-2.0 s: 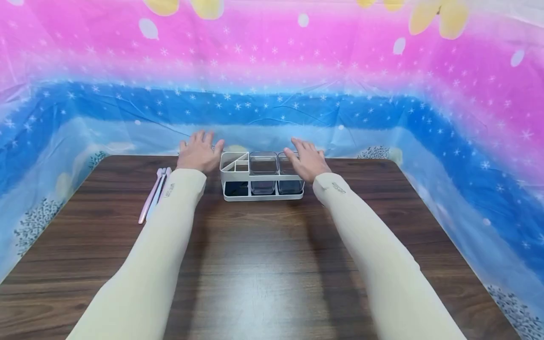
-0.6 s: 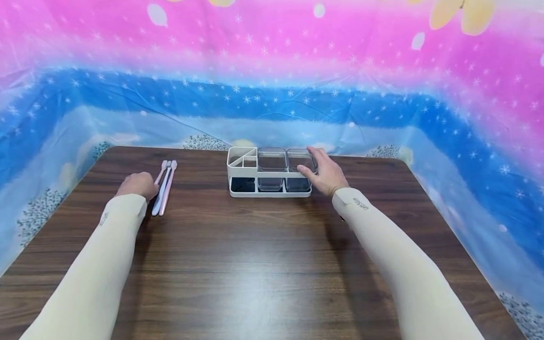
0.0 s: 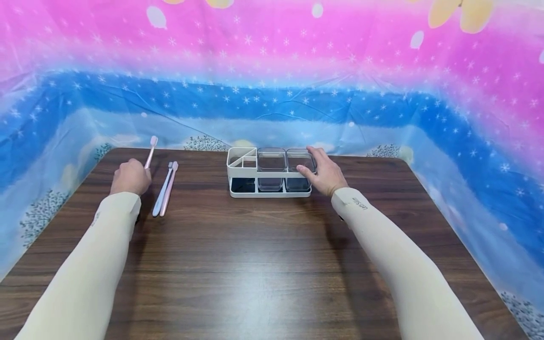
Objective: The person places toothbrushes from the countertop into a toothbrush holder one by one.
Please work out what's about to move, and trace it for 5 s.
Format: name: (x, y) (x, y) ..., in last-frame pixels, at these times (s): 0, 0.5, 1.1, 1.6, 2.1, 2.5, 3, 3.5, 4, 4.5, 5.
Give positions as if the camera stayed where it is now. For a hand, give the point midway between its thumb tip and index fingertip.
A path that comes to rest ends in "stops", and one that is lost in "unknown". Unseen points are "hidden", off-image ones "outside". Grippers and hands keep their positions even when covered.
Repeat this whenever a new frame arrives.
pink toothbrush: (148, 163) (150, 157) (153, 149) (164, 142) (175, 130) (188, 116) (215, 113) (234, 122) (240, 136) (243, 143) (244, 154)
left hand: (145, 173) (149, 161) (153, 152) (166, 147) (177, 135) (190, 123) (216, 123) (235, 130) (241, 142) (243, 147) (242, 154)

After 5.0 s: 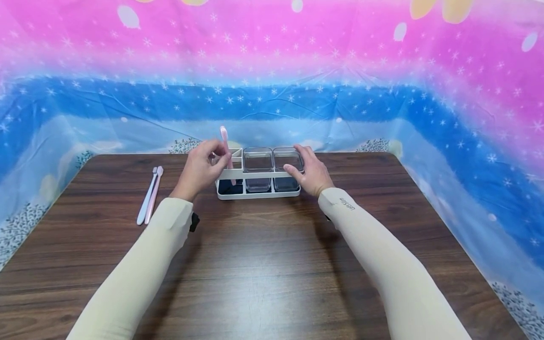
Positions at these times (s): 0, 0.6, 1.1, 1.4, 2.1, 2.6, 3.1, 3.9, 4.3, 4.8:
pink toothbrush: (229, 156) (228, 166) stops
light blue toothbrush: (148, 196) (148, 196) (148, 196) (148, 196) (148, 196) (142, 199) (140, 198) (141, 169) (151, 153) (164, 136)
left hand: (226, 156) (228, 166) (211, 154) (190, 154) (150, 183) (147, 197) (144, 198) (145, 170) (154, 157) (168, 142)

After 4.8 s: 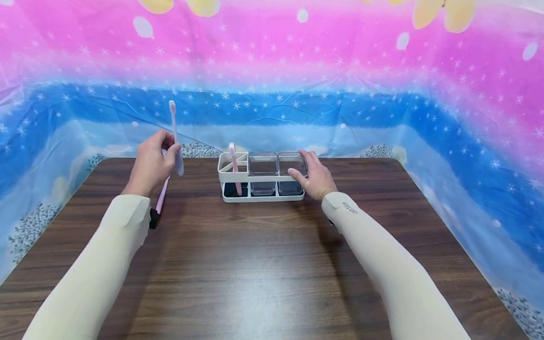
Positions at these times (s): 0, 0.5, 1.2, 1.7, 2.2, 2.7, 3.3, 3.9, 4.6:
light blue toothbrush: (176, 139) (193, 126) (223, 139) (233, 147) (237, 159) (239, 165) (241, 168) stops
left hand: (177, 145) (196, 136) (225, 147) (233, 154) (235, 161) (238, 165) (240, 169) (228, 164) (195, 168)

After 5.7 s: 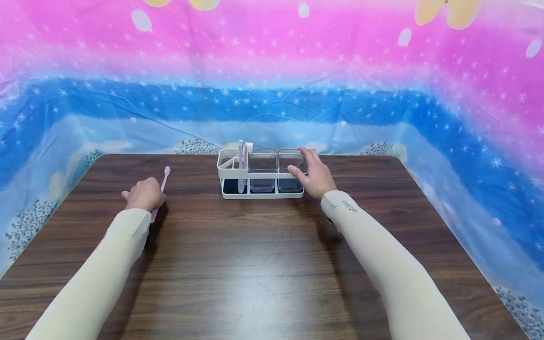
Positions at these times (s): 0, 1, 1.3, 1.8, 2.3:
pink toothbrush: (160, 195) (166, 170) (166, 161) (173, 143) hidden
left hand: (162, 198) (166, 176) (166, 171) (174, 151) unknown

